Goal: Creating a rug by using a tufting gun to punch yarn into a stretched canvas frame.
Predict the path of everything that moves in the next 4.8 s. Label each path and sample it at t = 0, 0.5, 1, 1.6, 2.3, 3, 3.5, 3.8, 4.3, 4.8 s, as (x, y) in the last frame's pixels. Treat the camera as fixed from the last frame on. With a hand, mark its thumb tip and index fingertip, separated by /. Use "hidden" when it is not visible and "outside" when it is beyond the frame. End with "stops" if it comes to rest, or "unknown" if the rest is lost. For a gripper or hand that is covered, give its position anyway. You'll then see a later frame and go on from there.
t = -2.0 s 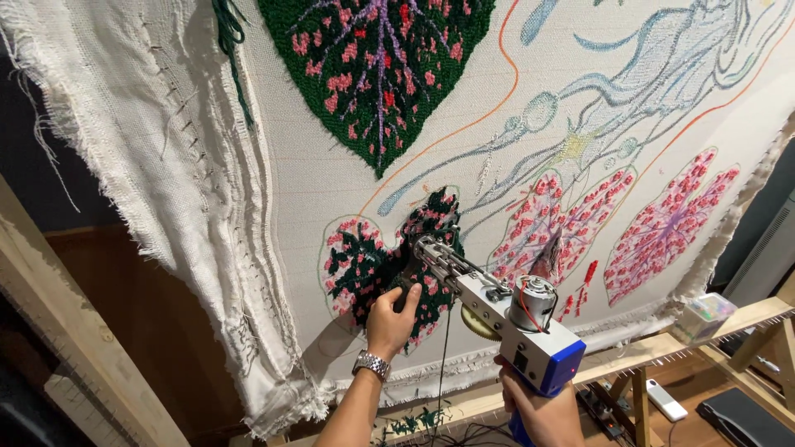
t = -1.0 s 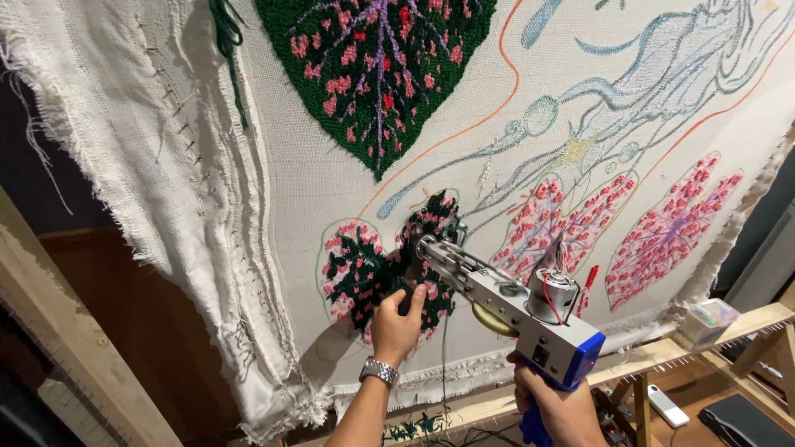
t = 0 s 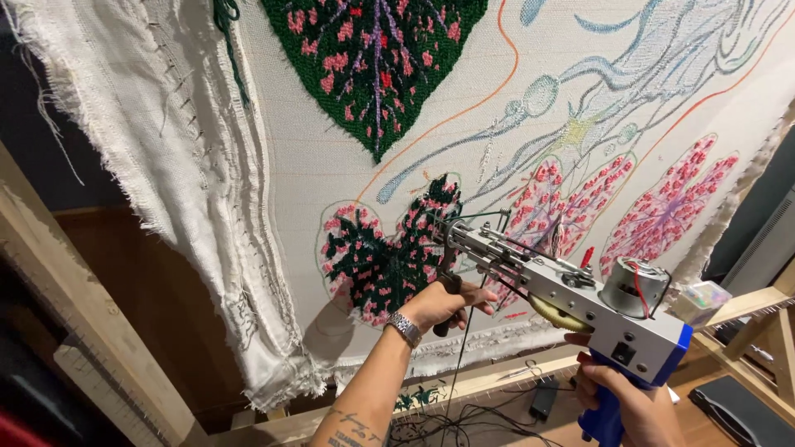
silver and blue tufting gun: (590, 304) (607, 313) (597, 319) (591, 316) (580, 321) (567, 318) (552, 310) (549, 309) (517, 296) (514, 293)
left hand: (486, 293)/(493, 299) (407, 230)/(427, 237) (424, 247)/(413, 247) (407, 233)/(405, 229) (400, 231)/(398, 228) (396, 237)/(397, 240) (439, 282)/(430, 282) (450, 287)/(444, 292) (462, 276)/(449, 281) (457, 268)/(454, 276)
right hand: (589, 367)/(579, 354) (607, 371)/(599, 359) (599, 380)/(590, 368) (596, 376)/(587, 366) (587, 381)/(571, 361) (572, 378)/(559, 359) (556, 368)/(546, 351) (552, 365)/(542, 349) (515, 350)/(510, 340) (509, 348)/(506, 341)

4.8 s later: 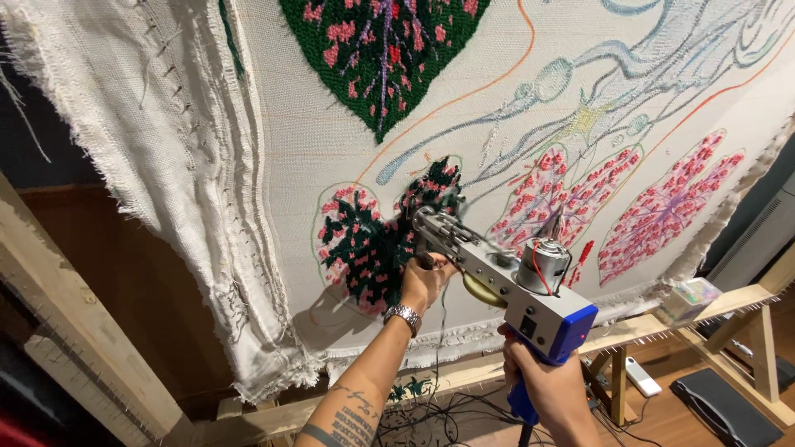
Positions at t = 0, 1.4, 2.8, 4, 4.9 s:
silver and blue tufting gun: (513, 286) (587, 309) (504, 284) (523, 298) (534, 288)
left hand: (454, 259)/(451, 267) (485, 290)/(484, 295) (456, 266)/(445, 275) (454, 278)/(443, 279) (460, 265)/(446, 273)
right hand: (509, 341)/(505, 333) (590, 376)/(580, 371) (506, 339)/(507, 333) (528, 351)/(516, 341) (538, 342)/(524, 334)

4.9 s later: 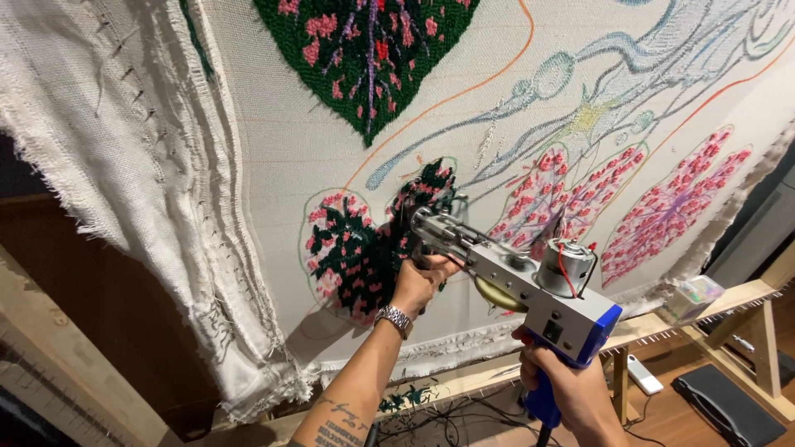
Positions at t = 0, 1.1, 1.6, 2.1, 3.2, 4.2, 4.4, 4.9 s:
silver and blue tufting gun: (528, 288) (604, 306) (624, 308) (619, 317) (601, 327) (606, 322) (611, 328) (616, 333)
left hand: (452, 264)/(438, 273) (490, 279)/(494, 281) (408, 236)/(395, 226) (397, 231)/(390, 221) (402, 235)/(397, 228) (479, 303)/(485, 291) (491, 310)/(482, 323) (500, 327)/(495, 331)
right hand: (532, 346)/(518, 337) (613, 377)/(593, 363) (628, 388)/(602, 357) (624, 393)/(598, 364) (613, 397)/(590, 370) (626, 394)/(596, 376) (635, 401)/(597, 379) (644, 403)/(610, 383)

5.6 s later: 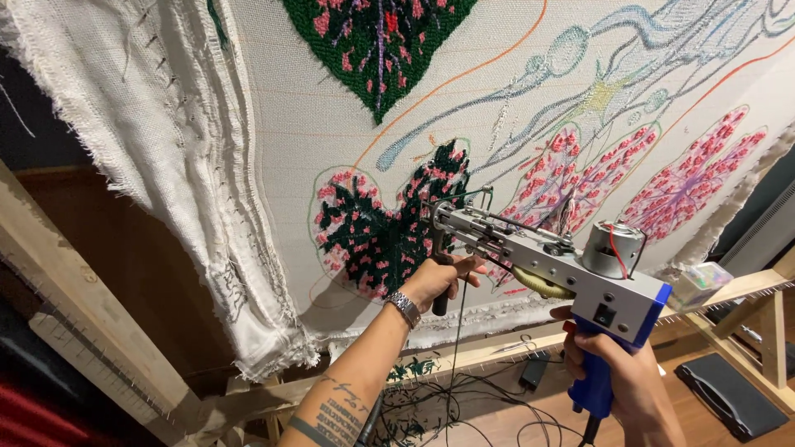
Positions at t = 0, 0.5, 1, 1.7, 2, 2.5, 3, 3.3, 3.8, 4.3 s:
silver and blue tufting gun: (571, 276) (548, 261) (515, 266) (521, 267) (526, 280) (539, 271) (558, 275) (567, 279) (579, 282) (566, 266)
left hand: (479, 258)/(483, 275) (464, 244)/(469, 258) (448, 234)/(452, 242) (450, 227)/(454, 239) (453, 240)/(457, 243) (454, 237)/(456, 245) (468, 249)/(469, 250) (473, 249)/(474, 249) (486, 265)/(489, 273) (473, 252)/(481, 257)
right hand: (583, 337)/(567, 322) (552, 318)/(537, 304) (519, 320)/(517, 302) (522, 320)/(519, 308) (530, 343)/(532, 321) (538, 328)/(529, 318) (565, 337)/(547, 324) (576, 344)/(552, 320) (593, 349)/(568, 330) (574, 328)/(548, 307)

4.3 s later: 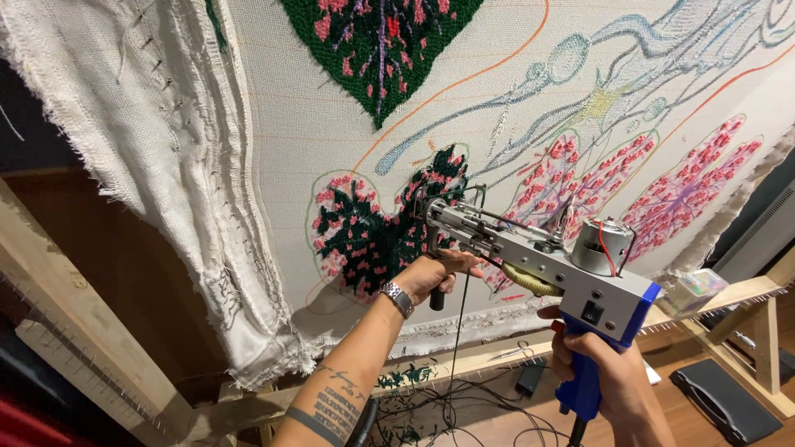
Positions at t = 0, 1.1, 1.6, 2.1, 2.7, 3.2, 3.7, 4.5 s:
silver and blue tufting gun: (563, 276) (543, 269) (544, 272) (546, 271) (582, 283) (609, 281) (616, 293) (607, 299)
left hand: (470, 260)/(478, 265) (462, 240)/(465, 253) (464, 243)/(465, 253) (463, 241)/(465, 252) (484, 259)/(488, 264) (483, 267)/(493, 257) (412, 203)/(406, 198) (403, 206)/(398, 204)
right hand: (570, 339)/(545, 317) (542, 326)/(532, 314) (543, 331)/(529, 313) (546, 334)/(532, 320) (591, 355)/(572, 331) (620, 361)/(587, 327) (629, 372)/(596, 333) (619, 372)/(587, 342)

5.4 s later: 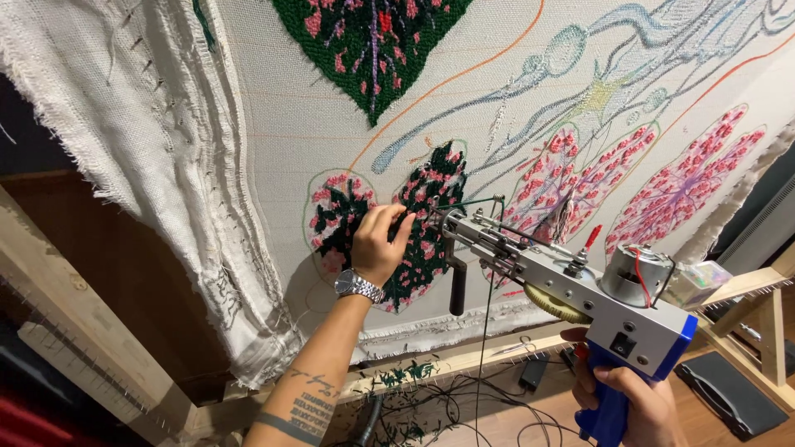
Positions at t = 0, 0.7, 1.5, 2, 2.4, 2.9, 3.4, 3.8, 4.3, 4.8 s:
silver and blue tufting gun: (584, 298) (570, 292) (519, 266) (515, 269) (523, 264) (584, 286) (606, 296) (611, 299) (586, 294) (602, 290)
left hand: (409, 214)/(401, 209) (400, 231)/(398, 236) (452, 250)/(439, 257) (449, 251)/(411, 266) (453, 249)/(413, 263) (491, 262)/(497, 267) (460, 242)/(470, 234) (423, 212)/(434, 213) (471, 277)/(479, 266) (508, 276)/(512, 285)
right hand: (605, 374)/(573, 340) (589, 365)/(560, 336) (515, 329)/(504, 309) (505, 327)/(492, 319) (514, 327)/(499, 317) (581, 358)/(567, 332) (613, 371)/(600, 341) (621, 377)/(604, 344) (599, 365)/(580, 334) (618, 360)/(596, 334)

